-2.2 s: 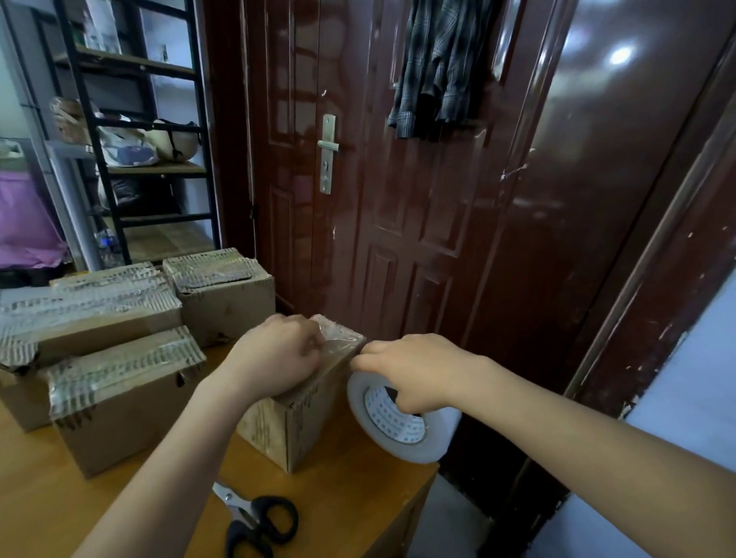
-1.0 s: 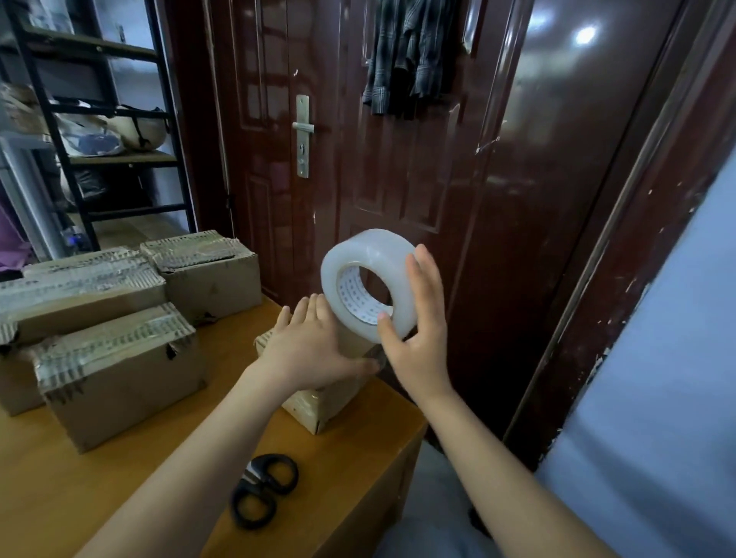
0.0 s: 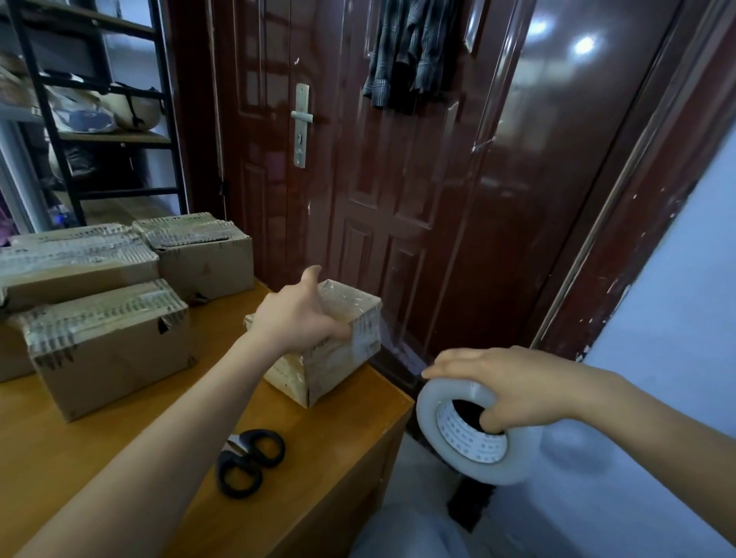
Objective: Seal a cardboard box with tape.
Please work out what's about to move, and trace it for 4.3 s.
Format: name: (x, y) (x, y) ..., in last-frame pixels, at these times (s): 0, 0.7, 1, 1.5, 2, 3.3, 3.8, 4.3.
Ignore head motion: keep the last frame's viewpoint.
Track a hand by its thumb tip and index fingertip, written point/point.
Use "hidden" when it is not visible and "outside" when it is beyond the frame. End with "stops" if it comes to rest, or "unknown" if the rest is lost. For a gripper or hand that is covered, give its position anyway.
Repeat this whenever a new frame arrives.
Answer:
small cardboard box: (320, 343) (293, 345) (299, 349) (301, 352) (292, 346) (299, 345) (275, 359) (295, 363)
roll of clear tape: (477, 429) (400, 370) (401, 370) (399, 315) (334, 269) (430, 393) (379, 370) (392, 334)
left hand: (351, 330)/(320, 261) (298, 289)/(316, 277) (350, 344)/(319, 291) (328, 329)/(327, 303) (338, 341)/(299, 268) (332, 310)/(304, 295) (330, 328)/(317, 304) (331, 323)/(332, 294)
right hand: (484, 420)/(415, 376) (386, 350)/(340, 323) (388, 343)/(341, 305) (364, 281)/(361, 255) (342, 216)/(333, 221) (420, 380)/(363, 329) (380, 351)/(328, 309) (382, 315)/(380, 278)

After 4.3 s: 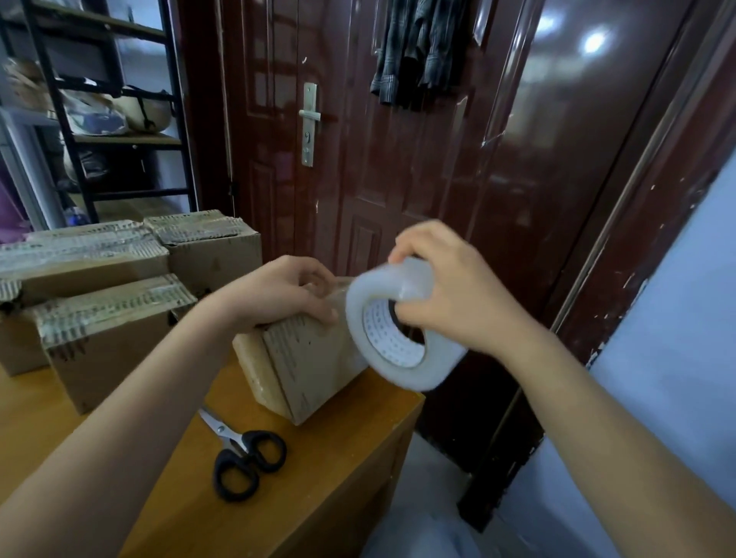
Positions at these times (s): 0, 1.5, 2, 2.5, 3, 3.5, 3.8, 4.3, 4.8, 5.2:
small cardboard box: (305, 357) (289, 336) (294, 332) (287, 330) (288, 337) (289, 338) (290, 332) (289, 331) (290, 328) (289, 325)
roll of clear tape: (403, 326) (325, 258) (447, 409) (391, 355) (379, 355) (383, 333) (361, 278) (316, 246) (324, 254) (406, 380)
left hand: (341, 316)/(341, 287) (322, 332)/(282, 272) (328, 338)/(285, 291) (321, 302)/(284, 322) (343, 318)/(323, 290) (327, 313)/(325, 279) (305, 281)/(296, 265) (325, 327)/(291, 266) (318, 318)/(290, 263) (319, 321)/(289, 266)
right hand: (392, 307)/(390, 269) (333, 264)/(325, 196) (425, 382)/(368, 350) (375, 341)/(330, 298) (357, 329)/(334, 274) (383, 321)/(395, 262) (341, 238)/(351, 220) (309, 218)/(310, 189) (317, 256)/(316, 192) (379, 367)/(344, 307)

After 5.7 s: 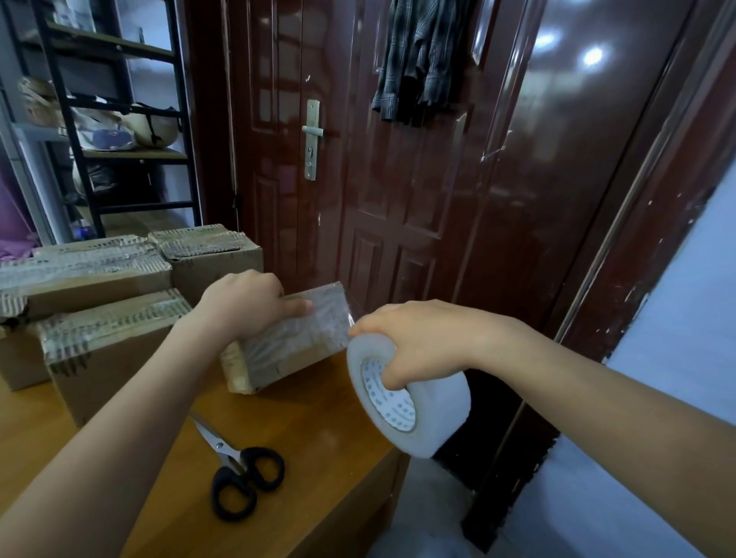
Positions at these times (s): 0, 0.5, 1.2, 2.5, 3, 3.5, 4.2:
small cardboard box: (285, 339) (269, 345) (286, 355) (299, 353) (293, 348) stops
roll of clear tape: (407, 394) (365, 361) (383, 353) (337, 269) (316, 262) (318, 263) (327, 277)
left hand: (314, 299)/(276, 307) (288, 290)/(268, 303) (325, 326)/(306, 294) (313, 319)/(289, 292) (328, 350)/(285, 279) (336, 347)/(288, 280) (330, 344)/(282, 279)
right hand: (380, 376)/(341, 327) (347, 348)/(311, 308) (361, 334)/(327, 285) (293, 208)/(309, 208) (299, 201)/(304, 232) (314, 280)/(315, 222) (321, 274)/(313, 207)

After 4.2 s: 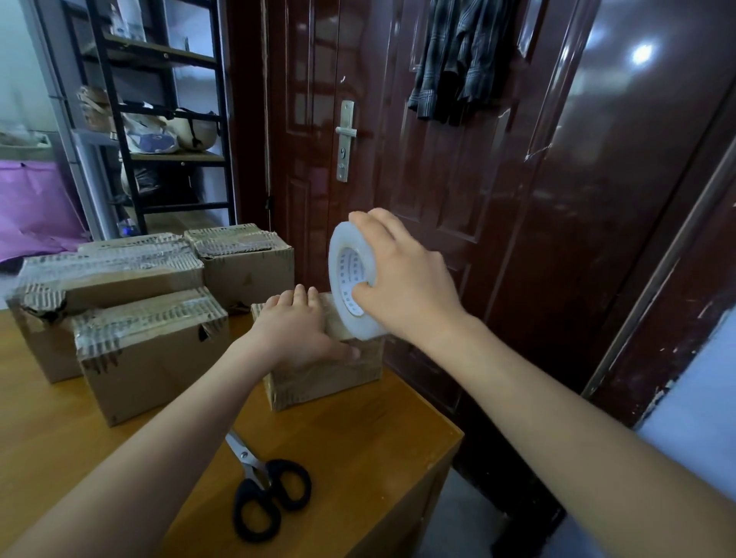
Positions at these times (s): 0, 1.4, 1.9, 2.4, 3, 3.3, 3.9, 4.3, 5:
small cardboard box: (322, 353) (321, 336) (321, 336) (322, 335) (313, 338) (320, 336) (315, 319) stops
roll of clear tape: (362, 280) (447, 405) (445, 399) stops
black-handled scissors: (263, 482) (263, 482) (263, 482) (273, 463) (353, 377) (429, 276) (458, 294) (451, 305) (446, 305)
left hand: (361, 351)/(313, 280) (358, 312)/(348, 283) (387, 324)/(348, 284) (378, 306)/(349, 287) (352, 285)/(343, 277) (350, 298)/(345, 298) (406, 338)/(371, 289) (411, 337)/(367, 285) (403, 338)/(365, 286)
right hand: (355, 276)/(349, 204) (404, 376)/(377, 315) (286, 430)/(326, 447) (277, 459)/(300, 448) (369, 368)/(392, 361) (442, 292)/(473, 280) (460, 311)/(469, 317) (466, 311)/(475, 324) (463, 312)/(475, 311)

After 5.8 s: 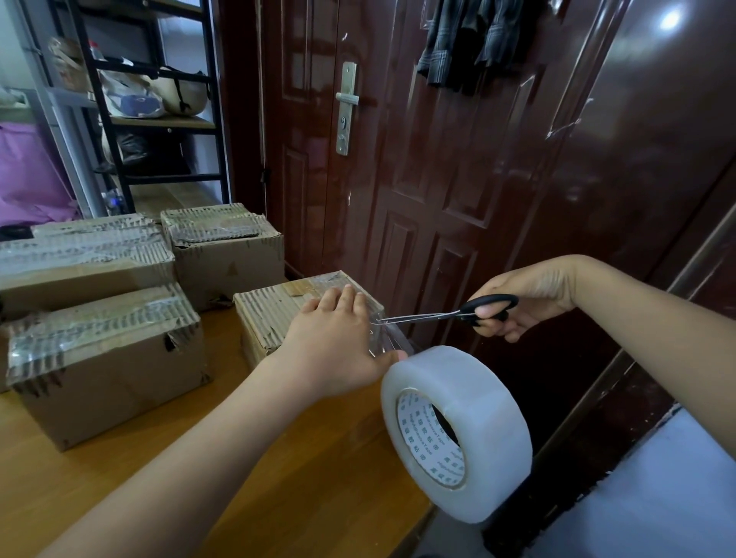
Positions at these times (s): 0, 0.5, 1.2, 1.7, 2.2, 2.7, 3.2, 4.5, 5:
small cardboard box: (301, 326) (301, 323) (301, 325) (302, 326) (303, 327) (304, 330) (305, 331) hidden (311, 342)
roll of clear tape: (455, 433) (455, 433) (455, 433) (455, 433) (455, 433) (452, 436) (462, 452) stops
black-handled scissors: (455, 314) (466, 308) (388, 253) (160, 276) (143, 302) stops
right hand: (480, 326)/(489, 323) (485, 321)/(499, 316) (389, 278)/(413, 272) (196, 263)/(207, 257) (346, 240)/(365, 256) (384, 352)/(394, 356) (394, 356)/(394, 361) (396, 351)/(393, 353) (397, 349)/(393, 346)

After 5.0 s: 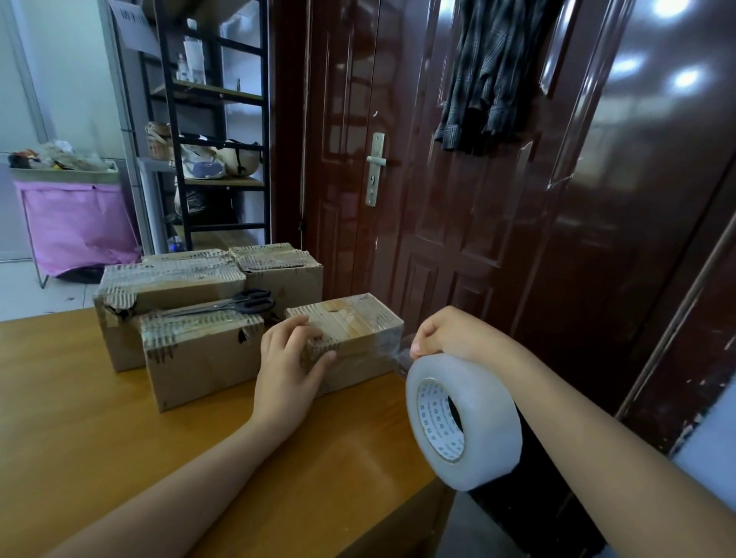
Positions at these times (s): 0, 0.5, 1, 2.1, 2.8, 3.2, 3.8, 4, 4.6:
small cardboard box: (345, 342) (354, 337) (375, 354) (355, 374) (353, 372) (352, 371) (353, 382) (375, 393) (400, 405)
roll of clear tape: (462, 421) (465, 425) (487, 448) (482, 445) (475, 437) (475, 437) (507, 445) (521, 420) (526, 404)
left hand: (331, 351)/(320, 333) (336, 355)/(322, 358) (362, 400)/(352, 397) (328, 352)/(316, 317) (341, 371)/(332, 334) (339, 366)/(329, 338) (351, 359)/(341, 353) (364, 367)/(378, 354) (403, 438)/(447, 371)
right hand: (412, 350)/(410, 350) (414, 352)/(416, 357) (441, 349)/(445, 365) (433, 350)/(436, 364) (420, 349)/(425, 362) (421, 349)/(426, 361) (503, 353)/(507, 364) (514, 337)/(518, 352) (513, 321)/(515, 337)

